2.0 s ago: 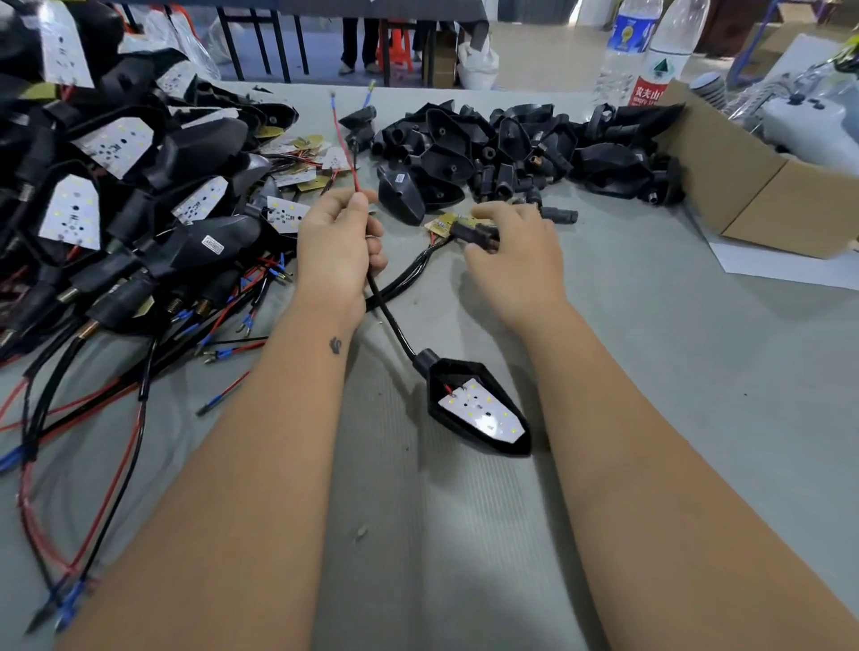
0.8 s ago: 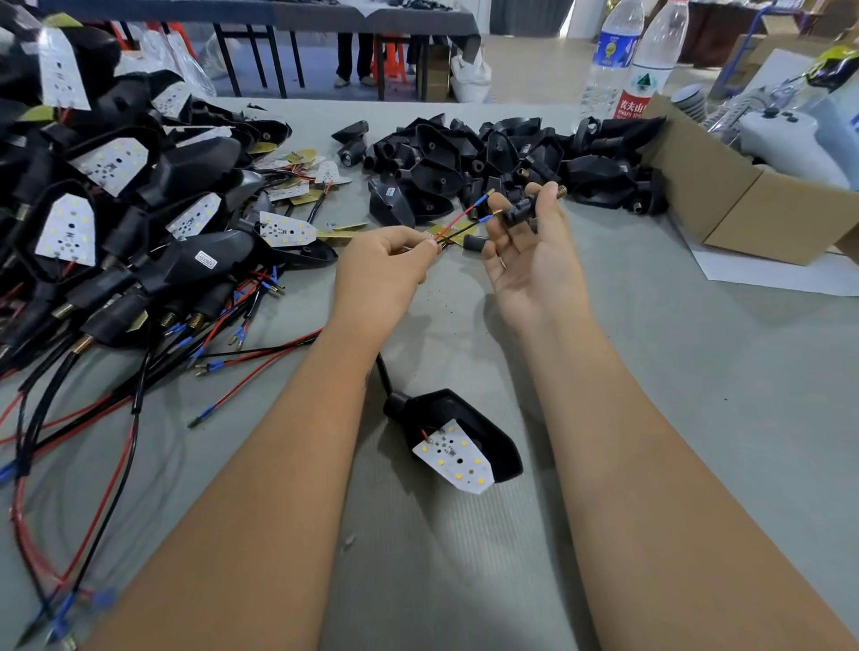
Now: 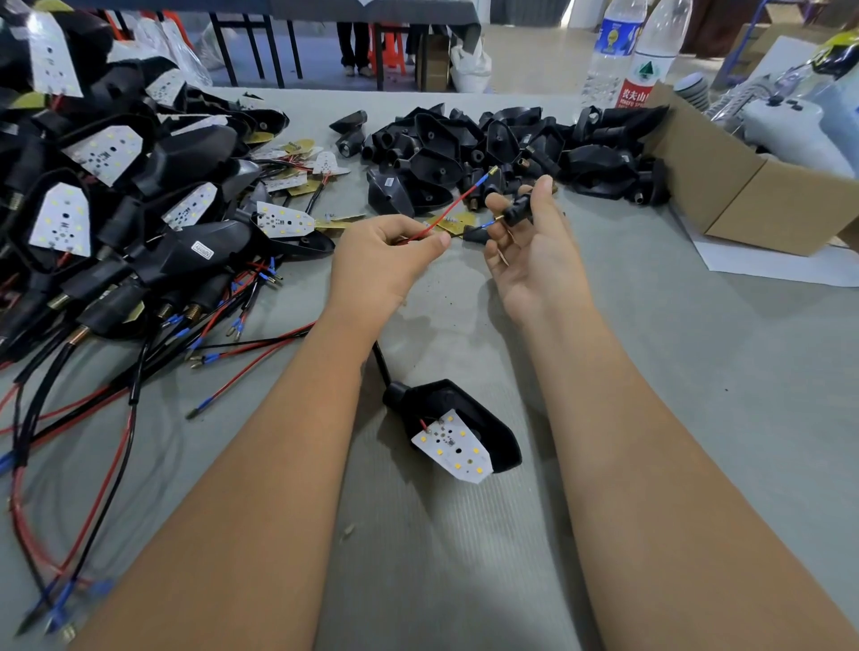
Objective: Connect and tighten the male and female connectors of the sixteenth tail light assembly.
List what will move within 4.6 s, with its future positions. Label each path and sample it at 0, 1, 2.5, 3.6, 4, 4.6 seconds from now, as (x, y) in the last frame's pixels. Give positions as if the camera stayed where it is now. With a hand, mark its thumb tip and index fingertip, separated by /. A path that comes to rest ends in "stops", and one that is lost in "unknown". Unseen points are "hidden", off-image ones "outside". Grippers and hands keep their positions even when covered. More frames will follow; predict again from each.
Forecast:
black tail light assembly with LED board and cable: (454, 427) (456, 427) (453, 441) (451, 470) (456, 465) (451, 476)
black cylindrical connector with brass thread: (518, 211) (501, 214) (456, 229) (455, 215) (442, 230) (461, 223)
left hand: (447, 233)/(441, 242) (450, 233)/(446, 240) (343, 184)/(363, 169) (415, 227)/(428, 222) (410, 226)/(418, 202) (412, 218)/(408, 224)
right hand: (538, 180)/(519, 195) (512, 186)/(499, 200) (477, 217)/(481, 211) (477, 209)/(486, 207) (458, 214)/(466, 211) (472, 208)/(484, 201)

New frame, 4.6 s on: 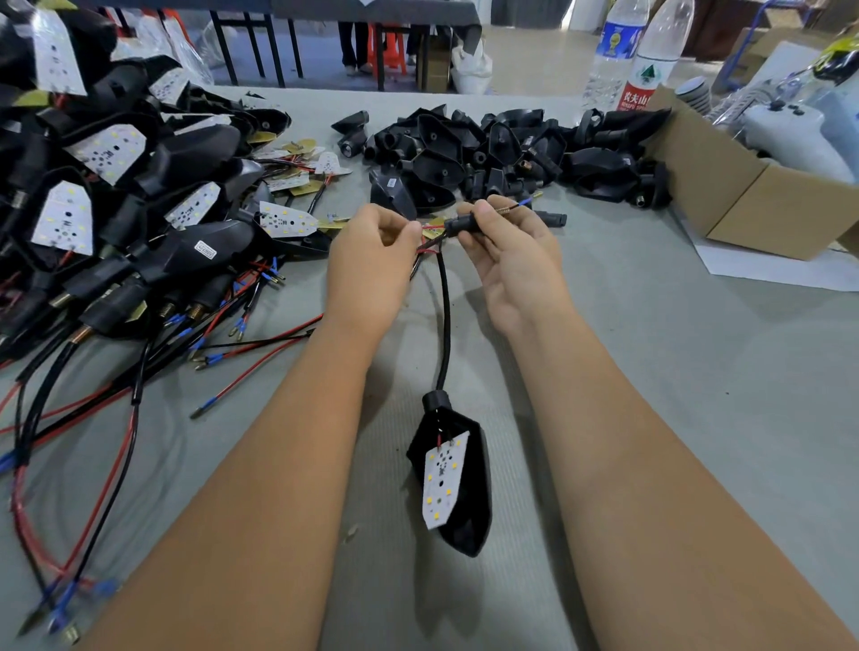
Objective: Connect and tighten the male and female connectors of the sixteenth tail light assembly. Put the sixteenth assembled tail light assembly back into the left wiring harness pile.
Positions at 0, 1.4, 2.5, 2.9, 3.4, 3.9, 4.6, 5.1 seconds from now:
black tail light assembly with LED board and cable: (451, 477) (453, 497) (396, 437) (383, 340) (386, 299) (388, 217) (116, 76) (116, 76)
black cylindrical connector with brass thread: (463, 224) (475, 215) (456, 239) (437, 277) (396, 213) (285, 159) (28, 151) (28, 151)
left hand: (414, 219)/(410, 225) (442, 249)/(456, 249) (451, 225)/(458, 250) (454, 256)/(454, 289) (378, 184)/(407, 196) (230, 112)/(275, 129) outside/(4, 191) (310, 178)/(334, 201)
right hand: (474, 210)/(486, 203) (487, 204)/(496, 201) (458, 205)/(438, 223) (565, 201)/(551, 203) (400, 228)/(395, 249) (359, 210)/(366, 199) (260, 140)/(243, 134) (444, 274)/(410, 255)

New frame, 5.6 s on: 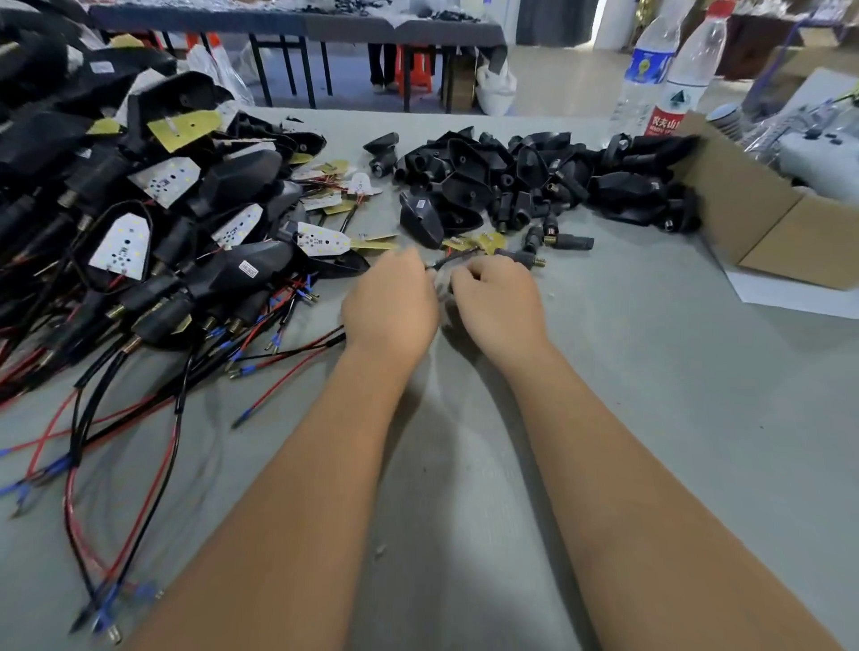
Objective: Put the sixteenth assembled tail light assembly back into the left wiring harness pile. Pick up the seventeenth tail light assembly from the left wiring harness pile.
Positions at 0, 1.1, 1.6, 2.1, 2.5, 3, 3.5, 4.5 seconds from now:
white and yellow LED board with cable: (464, 244) (714, 240) (694, 302) (702, 302) (705, 301) (695, 295) (721, 305) (723, 307)
black plastic tail light housing: (421, 220) (421, 220) (425, 208) (454, 221) (459, 237) (438, 224) (451, 238) (469, 239)
left hand: (425, 265)/(415, 272) (478, 245)/(476, 268) (451, 232)/(447, 230) (431, 235)/(446, 216) (439, 225)/(430, 212) (433, 271)/(440, 245) (467, 260)/(461, 232) (452, 232)/(470, 233)
right hand: (466, 276)/(471, 307) (507, 228)/(497, 231) (487, 231)/(487, 241) (466, 255)/(460, 260) (472, 251)/(461, 259) (460, 246)/(481, 251) (494, 223)/(491, 223) (475, 238)/(465, 242)

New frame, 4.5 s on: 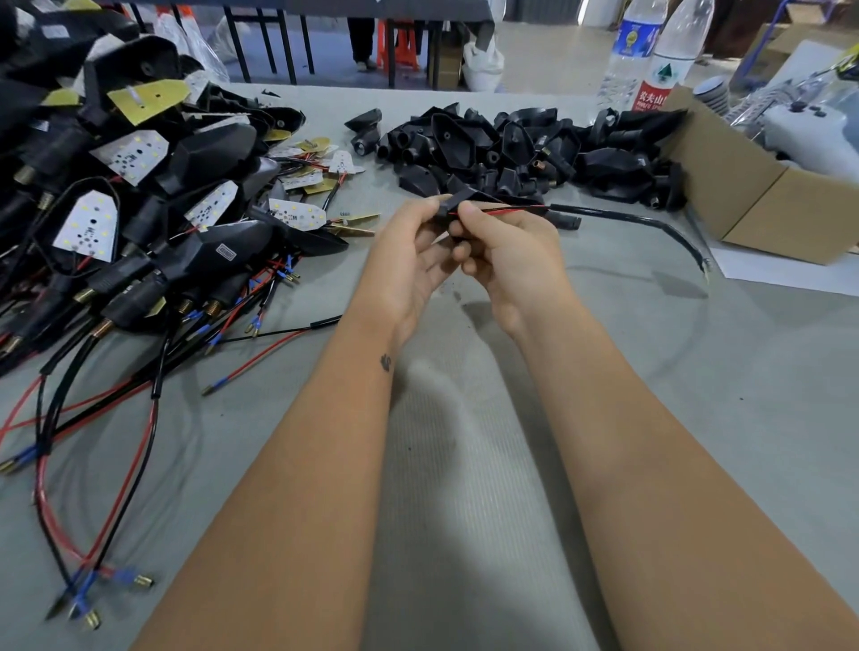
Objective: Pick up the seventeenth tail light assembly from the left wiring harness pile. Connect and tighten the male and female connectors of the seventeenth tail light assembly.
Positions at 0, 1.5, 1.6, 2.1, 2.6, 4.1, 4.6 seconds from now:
white and yellow LED board with cable: (706, 279) (575, 193) (566, 189) (527, 200) (500, 236) (436, 324) (423, 401)
black plastic tail light housing: (454, 215) (498, 223) (491, 223) (473, 241) (477, 250) (439, 329) (427, 393)
left hand: (437, 208)/(455, 209) (448, 235)/(450, 231) (441, 238)/(446, 234) (413, 243)/(415, 228) (437, 248)/(432, 250) (365, 218)/(365, 188) (441, 235)/(432, 205)
right hand: (461, 215)/(450, 218) (496, 224)/(503, 213) (502, 214)/(502, 209) (528, 211)/(528, 189) (508, 234)/(519, 220) (446, 327)/(444, 301) (474, 203)/(459, 232)

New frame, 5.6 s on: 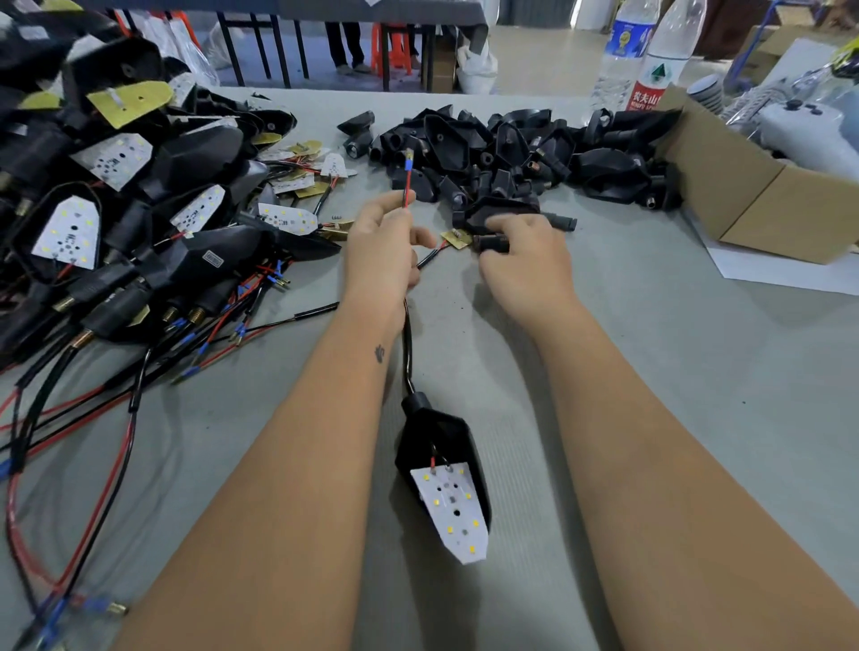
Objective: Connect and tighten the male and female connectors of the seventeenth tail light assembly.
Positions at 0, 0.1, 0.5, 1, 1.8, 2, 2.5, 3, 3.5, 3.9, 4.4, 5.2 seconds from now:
white and yellow LED board with cable: (452, 510) (455, 522) (451, 562) (442, 564) (436, 567) (432, 571) (428, 567) (424, 579) (420, 567) (405, 516) (397, 495) (399, 504)
black cylindrical connector with brass thread: (491, 243) (487, 243) (474, 251) (508, 212) (500, 214) (516, 217) (500, 217) (454, 232) (450, 232) (467, 238) (479, 226) (462, 227)
left hand: (398, 216)/(410, 197) (414, 207)/(431, 204) (438, 223)/(446, 225) (445, 214)/(451, 241) (433, 215)/(420, 239) (442, 220)/(406, 235) (433, 226)/(397, 236) (437, 219)/(450, 238) (424, 216)/(441, 230) (391, 202)/(404, 188) (443, 240)/(454, 234) (429, 239)/(427, 196)
right hand: (492, 254)/(483, 222) (489, 261)/(485, 229) (478, 260)/(480, 245) (527, 183)/(500, 204) (521, 183)/(495, 199) (541, 191)/(502, 202) (520, 188)/(497, 206) (463, 210)/(454, 209) (469, 220)/(460, 210) (495, 225)/(488, 221) (508, 222)/(503, 214) (476, 223)/(491, 210)

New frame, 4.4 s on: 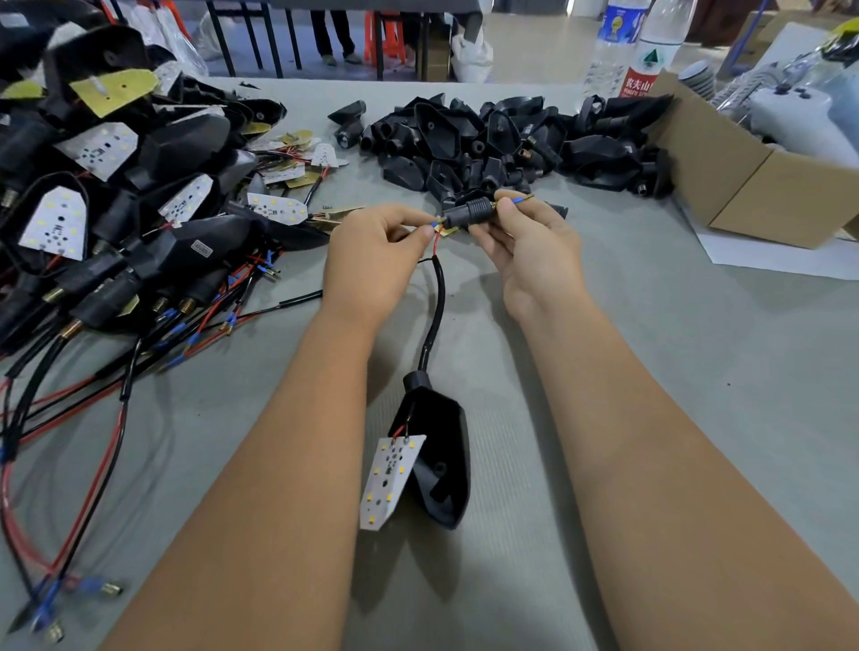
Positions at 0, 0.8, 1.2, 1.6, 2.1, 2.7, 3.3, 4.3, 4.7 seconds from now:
white and yellow LED board with cable: (389, 481) (392, 489) (389, 497) (396, 502) (416, 528) (414, 502) (417, 451) (420, 464) (409, 424)
black plastic tail light housing: (434, 452) (438, 451) (439, 451) (440, 447) (442, 442) (441, 443) (440, 435) (440, 441) (433, 430)
black cylindrical connector with brass thread: (468, 213) (451, 214) (449, 219) (460, 211) (453, 216) (461, 212) (464, 220) (450, 226) (463, 237)
left hand: (432, 228)/(443, 221) (419, 227)/(416, 184) (424, 242)/(417, 168) (433, 224)/(444, 225) (431, 226)/(439, 224) (435, 215)/(442, 228) (434, 227)/(449, 237) (431, 194)/(452, 236) (462, 229)/(464, 270)
right hand: (498, 210)/(492, 201) (466, 210)/(480, 197) (461, 213)/(469, 201) (476, 203)/(485, 192) (466, 207)/(478, 198) (476, 203)/(480, 205) (475, 199)/(474, 204) (463, 192)/(445, 221) (521, 195)/(499, 204)

